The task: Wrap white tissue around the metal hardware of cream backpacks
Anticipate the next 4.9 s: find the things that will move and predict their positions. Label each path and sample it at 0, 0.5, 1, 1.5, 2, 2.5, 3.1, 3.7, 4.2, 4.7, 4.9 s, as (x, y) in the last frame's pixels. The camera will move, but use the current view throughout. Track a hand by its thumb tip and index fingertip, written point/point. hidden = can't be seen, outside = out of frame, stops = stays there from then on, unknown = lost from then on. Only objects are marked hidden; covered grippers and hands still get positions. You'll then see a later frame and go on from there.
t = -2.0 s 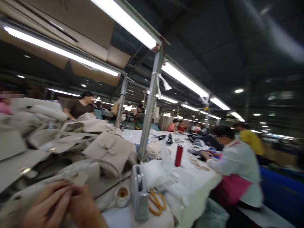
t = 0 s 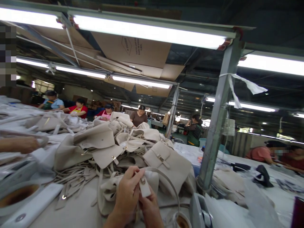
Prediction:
cream backpack: (124, 189) (127, 191) (130, 194) (132, 195) (132, 193) (131, 194) (131, 193) (131, 191) (131, 193) (133, 194) (134, 194)
left hand: (140, 181)/(148, 171) (145, 187)/(153, 175) (145, 195)/(141, 188) (141, 211)/(141, 215) (141, 220)/(142, 217) (140, 218)/(140, 217) (140, 227)/(143, 218) outside/(141, 221) (139, 227)/(142, 220) (140, 221)/(142, 220) (138, 220)/(145, 214)
right hand: (135, 191)/(134, 185) (141, 194)/(138, 190) (141, 209)/(139, 200) (144, 216)/(149, 193) (142, 219)/(146, 197) (143, 219)/(146, 201) (140, 221)/(142, 214) (147, 225)/(143, 216) (143, 227)/(142, 216) (143, 224)/(144, 222) (143, 221)/(142, 218)

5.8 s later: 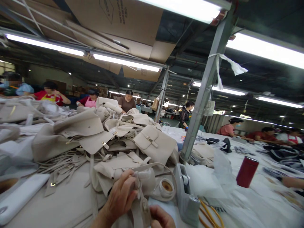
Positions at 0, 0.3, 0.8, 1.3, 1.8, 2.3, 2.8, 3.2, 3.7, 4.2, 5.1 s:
white tissue sheet: (167, 209) (167, 209) (167, 209) (167, 209) (167, 209) (167, 209) (167, 209) (167, 209) (167, 209) (167, 209) (157, 215)
small white tape roll: (166, 188) (166, 188) (166, 188) (166, 188) (166, 188) (166, 188) (166, 188) (166, 188) (166, 182) (164, 182) (164, 184)
left hand: (132, 186)/(136, 179) (131, 178)/(135, 167) (129, 176)/(134, 171) (129, 170)/(130, 177) (128, 167)/(130, 175) (112, 174)/(116, 172) (137, 188)/(140, 188) (132, 184)/(133, 192) (129, 175)/(130, 177) stops

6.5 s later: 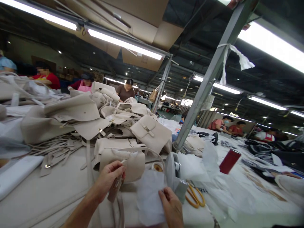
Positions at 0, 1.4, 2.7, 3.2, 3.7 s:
white tissue sheet: (151, 196) (135, 202) (117, 194) (109, 199) (117, 200)
right hand: (160, 190)/(160, 197) (142, 195)/(141, 188) (123, 192)/(130, 178) (120, 177)/(123, 170) (122, 176)/(124, 169)

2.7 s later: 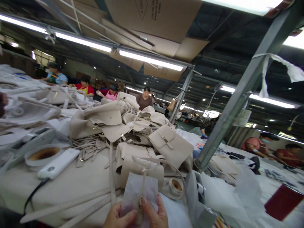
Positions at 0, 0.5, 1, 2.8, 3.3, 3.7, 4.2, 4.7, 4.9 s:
white tissue sheet: (140, 198) (135, 199) (142, 202) (162, 193) (152, 194) (142, 196) (137, 195) (136, 187) (138, 190)
right hand: (144, 198)/(148, 187) (142, 182)/(144, 176) (145, 182)/(144, 175) unknown

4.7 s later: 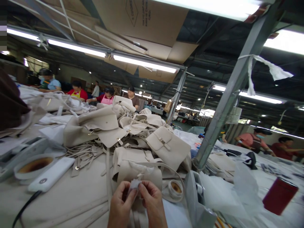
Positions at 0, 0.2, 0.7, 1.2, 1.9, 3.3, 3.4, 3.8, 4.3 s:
white tissue sheet: (133, 193) (135, 196) (136, 196) (135, 206) (136, 197) (140, 203) (139, 201) (135, 198) (132, 211)
left hand: (138, 187)/(135, 190) (138, 186)/(137, 191) (139, 184)/(136, 187) (142, 189)/(139, 191) (142, 188)/(139, 187) (141, 194)/(143, 194) (140, 195)/(142, 194) (138, 196)/(138, 187) (138, 194)/(129, 203)
right hand: (139, 183)/(137, 186) (141, 182)/(136, 183) (139, 185)/(137, 186) (139, 186)/(138, 187) (162, 190)/(158, 186) (141, 194)/(142, 205) (140, 193)/(141, 203) (138, 192)/(140, 202) (136, 194)/(133, 196)

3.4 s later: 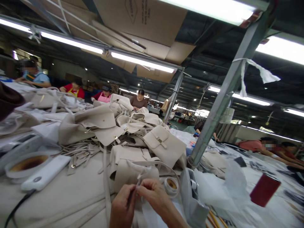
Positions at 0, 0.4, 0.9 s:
white tissue sheet: (136, 198) (133, 195) (130, 207)
left hand: (138, 192)/(140, 191) (135, 193)/(135, 184) (135, 190)/(127, 199)
right hand: (137, 189)/(139, 200) (136, 189)/(137, 198) (133, 191)/(131, 193)

